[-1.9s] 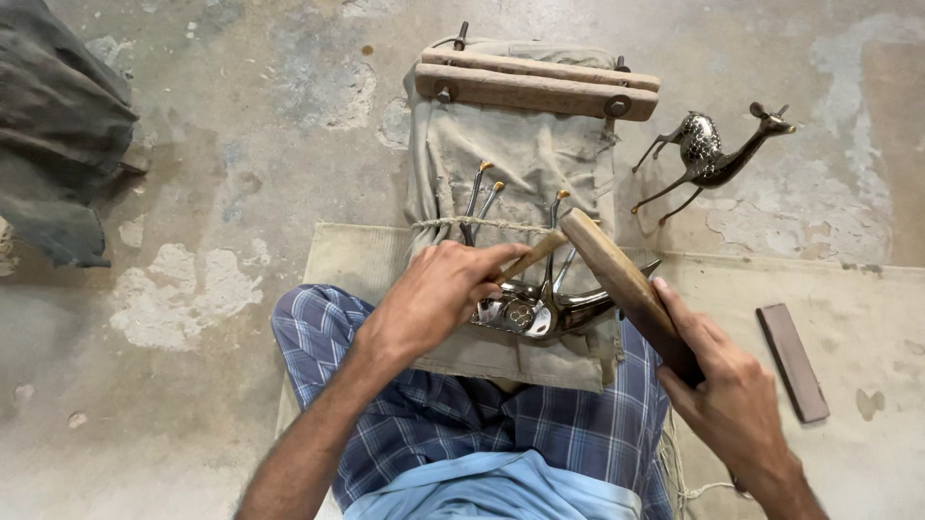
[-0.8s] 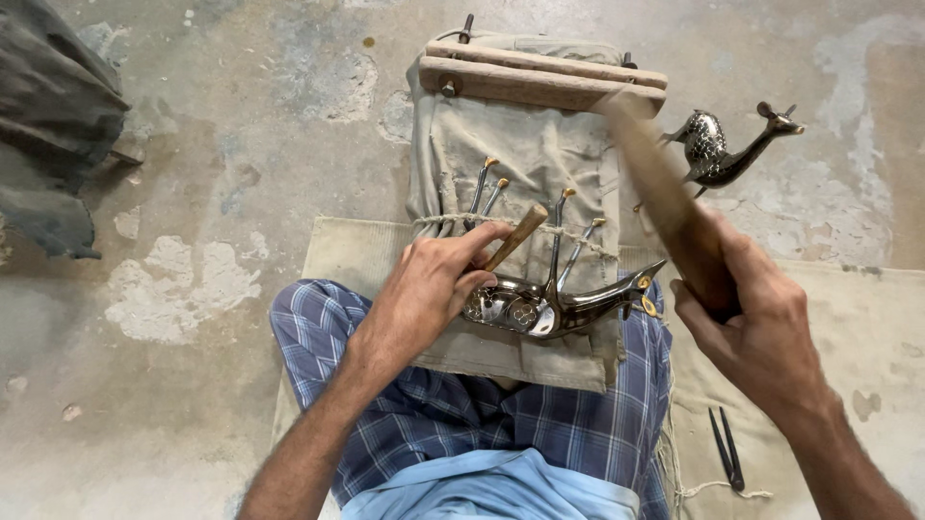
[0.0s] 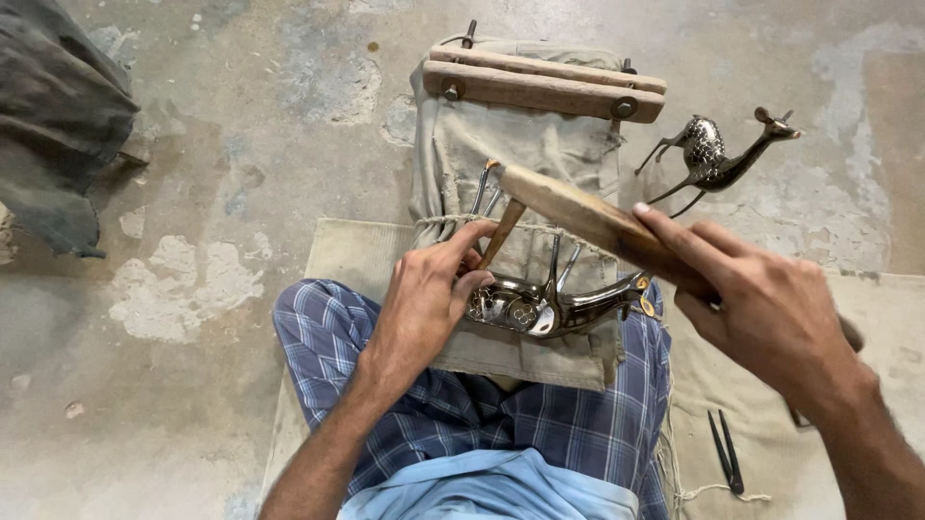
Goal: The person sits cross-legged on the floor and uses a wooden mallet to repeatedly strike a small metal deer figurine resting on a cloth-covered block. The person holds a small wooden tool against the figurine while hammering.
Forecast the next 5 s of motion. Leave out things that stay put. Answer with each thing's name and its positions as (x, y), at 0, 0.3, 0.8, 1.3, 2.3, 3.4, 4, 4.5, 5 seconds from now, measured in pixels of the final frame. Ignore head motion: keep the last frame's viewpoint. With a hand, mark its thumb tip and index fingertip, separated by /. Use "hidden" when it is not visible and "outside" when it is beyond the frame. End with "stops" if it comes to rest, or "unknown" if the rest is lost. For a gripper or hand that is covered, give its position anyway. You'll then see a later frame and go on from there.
long wooden mallet stick: (668, 260) (670, 236) (665, 224) (674, 254) (696, 278) (671, 332) (673, 264) (675, 254) (675, 240)
small wooden-handled punch tool: (497, 238) (490, 240) (469, 251) (453, 280) (524, 250) (497, 239) (503, 249) (502, 245) (490, 244)
left hand: (493, 281)/(497, 225) (486, 277)/(484, 226) (476, 281)/(464, 238) (473, 290)/(445, 274) (509, 288)/(518, 239) (489, 282)/(497, 233) (491, 287)/(503, 235) (492, 282)/(498, 232) (486, 285)/(485, 234)
right hand: (671, 283)/(657, 205) (678, 268)/(654, 192) (655, 247)/(614, 181) (650, 259)/(580, 223) (671, 307)/(702, 229) (668, 374)/(685, 296) (680, 298)/(682, 225) (684, 287)/(670, 216) (675, 269)/(659, 196)

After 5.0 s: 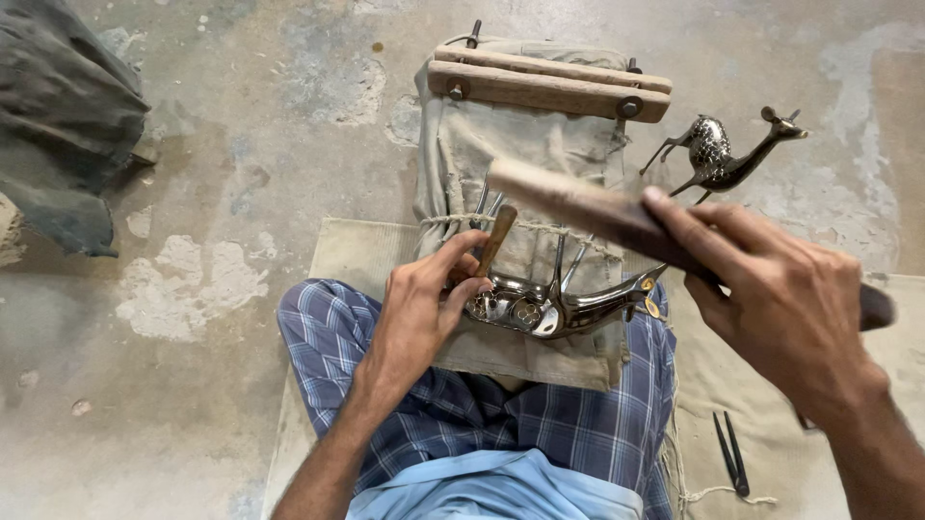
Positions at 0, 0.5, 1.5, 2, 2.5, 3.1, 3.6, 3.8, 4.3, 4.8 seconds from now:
long wooden mallet stick: (679, 243) (672, 229) (680, 264) (651, 242) (680, 256) (664, 269) (675, 275) (646, 282) (674, 246) (684, 248)
small wooden-handled punch tool: (493, 246) (478, 251) (469, 271) (464, 273) (459, 278) (455, 300) (460, 291) (461, 287) (466, 278) (461, 278)
left hand: (488, 287)/(488, 235) (483, 288)/(471, 243) (481, 294)/(458, 253) (479, 297)/(456, 257) (475, 297)/(449, 259) (475, 306)/(450, 284) (472, 310)/(448, 298) (470, 312)/(445, 294) (476, 297)/(454, 257) (472, 296)/(450, 264)
right hand: (679, 272)/(664, 198) (672, 258)/(650, 193) (688, 292)/(661, 234) (666, 266)/(617, 211) (657, 264)/(590, 212) (666, 284)/(586, 241) (645, 281)/(562, 240) (666, 289)/(583, 253) (673, 258)/(608, 216) (658, 254)/(585, 215)

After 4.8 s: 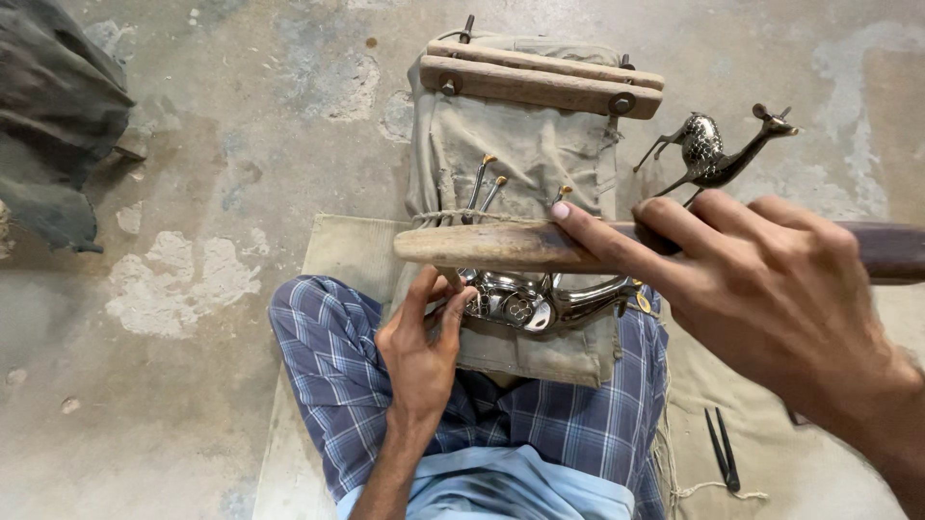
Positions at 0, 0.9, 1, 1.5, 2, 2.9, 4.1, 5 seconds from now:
long wooden mallet stick: (672, 248) (604, 288) (649, 290) (687, 283) (641, 253) (480, 140) (588, 157) (601, 209)
small wooden-handled punch tool: (451, 277) (413, 270) (409, 269) (390, 266) (411, 262) (416, 265) (427, 254) (442, 264)
left hand: (462, 295)/(441, 264) (458, 314)/(434, 304) (460, 317)/(438, 305) (424, 289)/(366, 244) (441, 289)/(410, 246) (446, 286)/(418, 251) (455, 283)/(427, 236) (460, 293)/(444, 249)
right hand: (647, 254)/(574, 215) (634, 292)/(545, 266) (648, 296)/(559, 272) (702, 304)/(666, 244) (656, 288)/(614, 212) (450, 169)/(383, 148) (597, 183)/(527, 118) (615, 230)/(515, 179)

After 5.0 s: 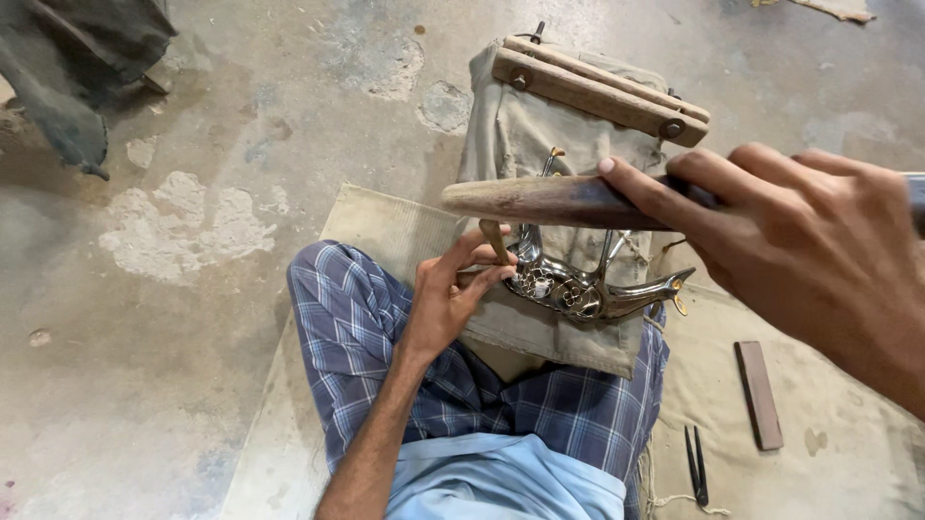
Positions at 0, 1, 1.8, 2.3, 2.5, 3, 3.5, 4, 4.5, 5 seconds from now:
long wooden mallet stick: (694, 202) (722, 251) (727, 236) (681, 202) (689, 188) (641, 174) (601, 189) (721, 221) (707, 191) (710, 200)
small wooden-handled punch tool: (496, 243) hidden (491, 254) (494, 256) (486, 254) (470, 260) (464, 266) (482, 246) (490, 257) (489, 251)
left hand: (506, 273)/(502, 228) (501, 295)/(505, 275) (500, 276)/(496, 233) (500, 276)/(498, 240) (498, 274)/(491, 240) (494, 277)/(474, 250) (493, 277)/(467, 257) (503, 272)/(487, 228) (507, 272)/(490, 241) (507, 278)/(497, 234)
right hand: (692, 226)/(628, 164) (725, 261)/(668, 223) (723, 250)/(665, 202) (690, 223)/(617, 175) (661, 207)/(589, 163) (615, 185)/(530, 157) (608, 198)/(523, 170) (687, 236)/(630, 189) (678, 206)/(605, 159) (681, 211)/(613, 164)

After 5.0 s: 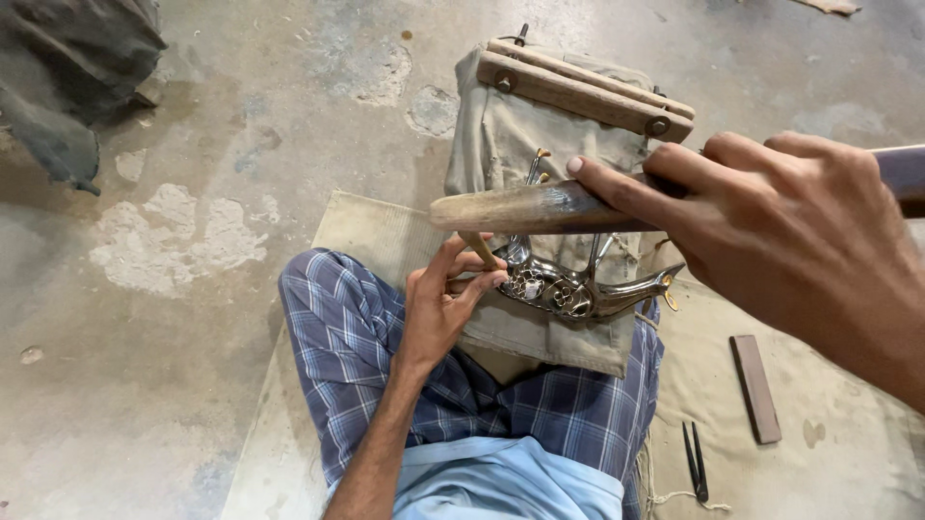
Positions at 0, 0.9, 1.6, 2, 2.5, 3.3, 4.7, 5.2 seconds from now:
long wooden mallet stick: (694, 195) (711, 247) (719, 311) (730, 298) (699, 262) (628, 244) (678, 231) (691, 243)
small wooden-handled punch tool: (480, 251) (496, 270) (506, 296) (482, 298) (476, 265) hidden (482, 265) (491, 266)
left hand: (498, 278)/(487, 234) (501, 290)/(505, 271) (498, 305)/(519, 282) (490, 292)/(502, 271) (492, 282)/(479, 248) (482, 290)/(478, 267) (498, 283)/(476, 245) (498, 284)/(490, 248)
right hand: (667, 207)/(597, 162) (702, 248)/(650, 217) (717, 298)/(698, 274) (723, 289)/(698, 260) (692, 283)/(668, 233) (643, 244)/(560, 214) (679, 265)/(651, 200) (680, 263)/(630, 214)

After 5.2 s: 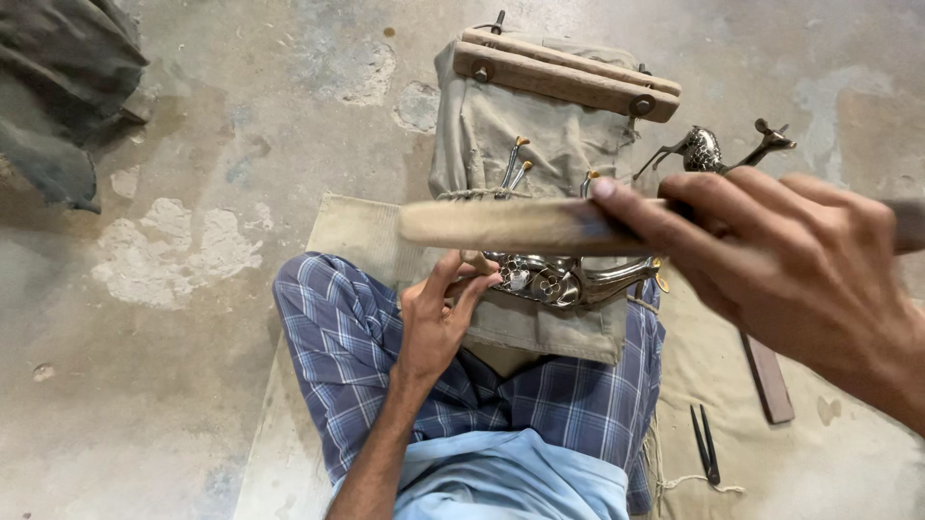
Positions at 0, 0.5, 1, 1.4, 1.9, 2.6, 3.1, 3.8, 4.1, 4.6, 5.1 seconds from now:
long wooden mallet stick: (672, 227) (679, 260) (684, 275) (698, 276) (711, 248) (698, 263) (700, 251) (692, 266) (690, 272) (707, 316) (742, 294)
small wooden-handled punch tool: (478, 261) hidden hidden hidden (476, 271) (477, 271) (478, 272) (494, 283) (500, 289) (512, 298) (446, 253)
left hand: (487, 279)/(476, 244) (487, 289)/(488, 278) (491, 289)/(497, 265) (491, 291)/(504, 260) (482, 290)/(472, 257) (471, 298)/(466, 285) (489, 287)/(476, 257) (477, 296)/(472, 285) (477, 299)/(477, 290) (493, 301)/(515, 278) (466, 261)/(440, 224)
right hand: (665, 248)/(603, 201) (676, 266)/(635, 227) (710, 274)/(660, 254) (701, 283)/(681, 251) (719, 265)/(680, 217) (704, 264)/(601, 250) (693, 265)/(648, 219) (688, 273)/(635, 240) (687, 282)/(664, 236) (697, 303)/(665, 284) (725, 322)/(740, 254)

